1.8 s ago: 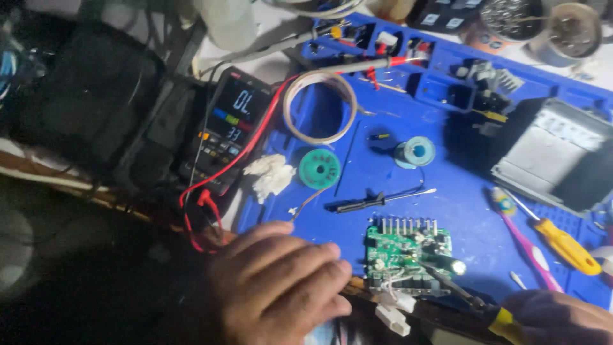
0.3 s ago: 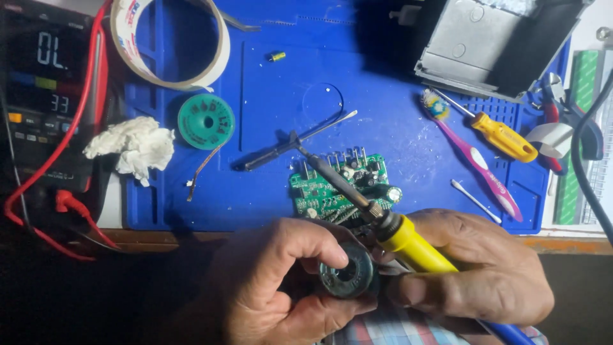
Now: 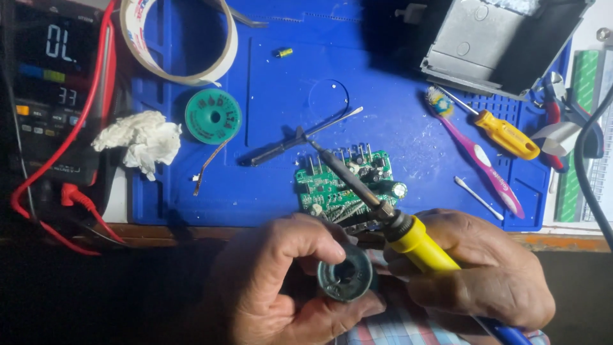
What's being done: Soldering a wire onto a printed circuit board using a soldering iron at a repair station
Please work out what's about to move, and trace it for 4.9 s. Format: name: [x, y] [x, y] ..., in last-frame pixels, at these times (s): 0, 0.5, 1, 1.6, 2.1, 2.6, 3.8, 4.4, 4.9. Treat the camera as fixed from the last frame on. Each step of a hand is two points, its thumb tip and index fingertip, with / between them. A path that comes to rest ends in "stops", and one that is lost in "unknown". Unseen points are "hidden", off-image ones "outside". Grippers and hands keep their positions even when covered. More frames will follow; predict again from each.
yellow-handled soldering iron: [415, 241] [411, 248] [441, 265] [483, 240] [453, 256] [433, 242] [439, 245] [438, 243] [435, 238]
light blue solder wire spool: [345, 273] [332, 287] [313, 280] [306, 212] hidden hidden hidden [309, 171] [307, 172]
left hand: [376, 300]/[335, 256] [371, 330]/[326, 276] [365, 287]/[349, 259] [318, 202]/[315, 213] [316, 191]/[326, 191] [317, 188]/[326, 188] [321, 192]/[330, 186] [314, 182]/[324, 189] [315, 187]/[326, 187]
right hand: [425, 302]/[406, 267] [443, 327]/[429, 293] [446, 243]/[411, 245] [506, 275]/[511, 260] [442, 284]/[480, 281] [436, 267]/[461, 261] [444, 273]/[465, 263] [452, 268]/[469, 259] [451, 267]/[465, 250]

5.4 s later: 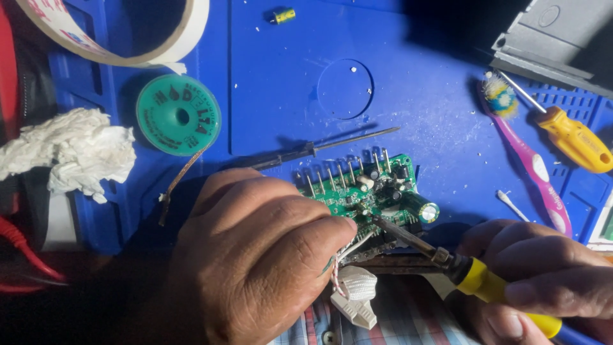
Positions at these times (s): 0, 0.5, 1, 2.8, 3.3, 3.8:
left hand: [328, 242]/[344, 235] [326, 235]/[345, 232] [333, 233]/[347, 237] [333, 237]/[347, 233] [337, 247]/[353, 229] [346, 254]/[354, 231]
right hand: [488, 303]/[504, 310] [504, 311]/[516, 307] [505, 317]/[525, 307] [512, 314]/[531, 300] stops

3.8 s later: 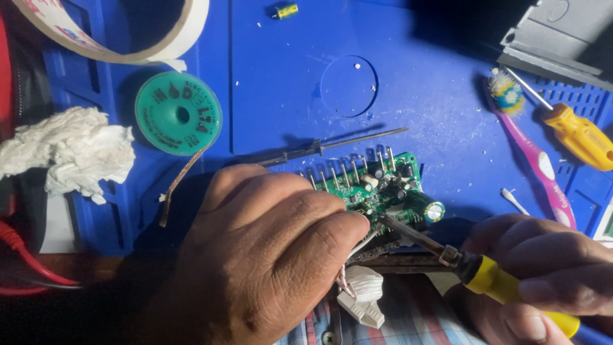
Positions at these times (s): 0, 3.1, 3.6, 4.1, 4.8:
left hand: [353, 257]/[360, 232] [325, 238]/[341, 229] [329, 239]/[344, 230] [338, 240]/[353, 231] [339, 238]/[352, 232]
right hand: [516, 313]/[534, 298] [529, 311]/[530, 296] [509, 305]/[534, 301] [508, 303]/[528, 306] [526, 310]/[533, 298]

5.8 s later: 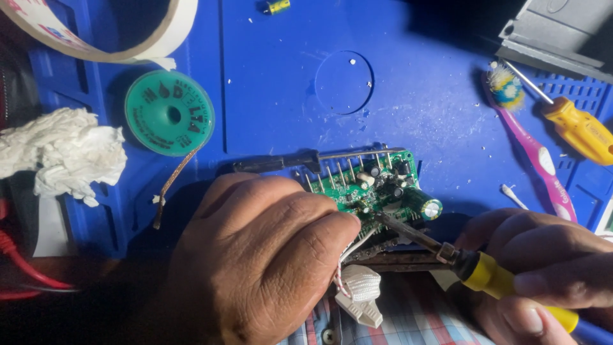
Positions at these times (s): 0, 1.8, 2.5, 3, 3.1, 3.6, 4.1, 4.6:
left hand: [331, 231]/[347, 229] [334, 232]/[353, 233] [335, 232]/[355, 235] [324, 229]/[345, 234] [314, 226]/[335, 231] [313, 226]/[335, 232] [338, 243]/[353, 232] [329, 236]/[346, 230]
right hand: [516, 313]/[528, 295] [521, 308]/[530, 298] [520, 312]/[525, 295] [520, 316]/[530, 296] [525, 311]/[536, 301] [519, 314]/[535, 297] [529, 315]/[527, 304] [519, 309]/[526, 302]

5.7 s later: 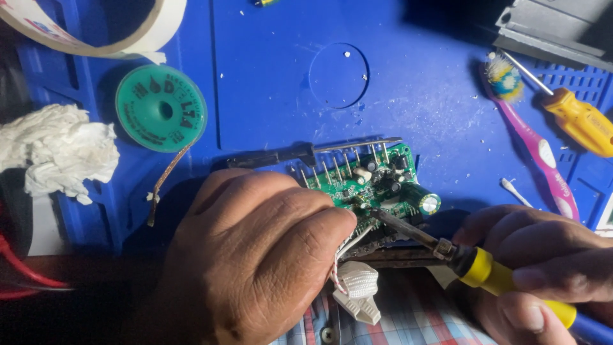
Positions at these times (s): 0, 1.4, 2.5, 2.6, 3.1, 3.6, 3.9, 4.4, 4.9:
left hand: [322, 223]/[341, 229] [322, 224]/[344, 227] [333, 227]/[353, 227] [330, 229]/[353, 226] [333, 223]/[355, 222] [338, 232]/[357, 223] [336, 234]/[357, 223] [342, 231]/[356, 223] [339, 229]/[358, 222]
right hand: [519, 303]/[524, 296] [526, 309]/[528, 291] [492, 303]/[525, 300] [492, 300]/[527, 297] [495, 301]/[521, 292] [490, 301]/[520, 289] [497, 298]/[525, 289] [502, 298]/[526, 286] [505, 299]/[525, 286]

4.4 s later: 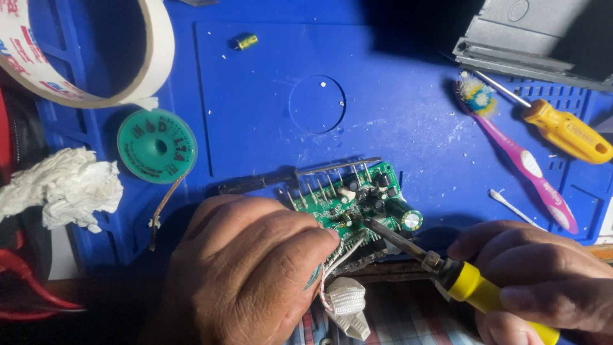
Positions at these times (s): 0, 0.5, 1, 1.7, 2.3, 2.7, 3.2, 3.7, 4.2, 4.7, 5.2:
yellow-handled soldering iron: [466, 283] [464, 281] [464, 282] [462, 283] [462, 283] [462, 282] [464, 284] [473, 288] [480, 289] [478, 291] [471, 285]
left hand: [310, 252]/[327, 243] [310, 249]/[330, 241] [308, 248]/[330, 241] [313, 247]/[328, 244] [312, 246]/[330, 242] [311, 247]/[328, 242] [309, 250]/[329, 243] [305, 244]/[326, 241] [296, 242]/[322, 243] stops
right hand: [487, 311]/[505, 298] [489, 311]/[505, 299] [487, 314]/[505, 299] [482, 314]/[505, 300] [479, 313]/[502, 300] [480, 313]/[502, 300] [481, 311]/[504, 299] [501, 317]/[520, 309] [502, 319]/[530, 312] [508, 324]/[526, 311] [509, 319]/[525, 308]

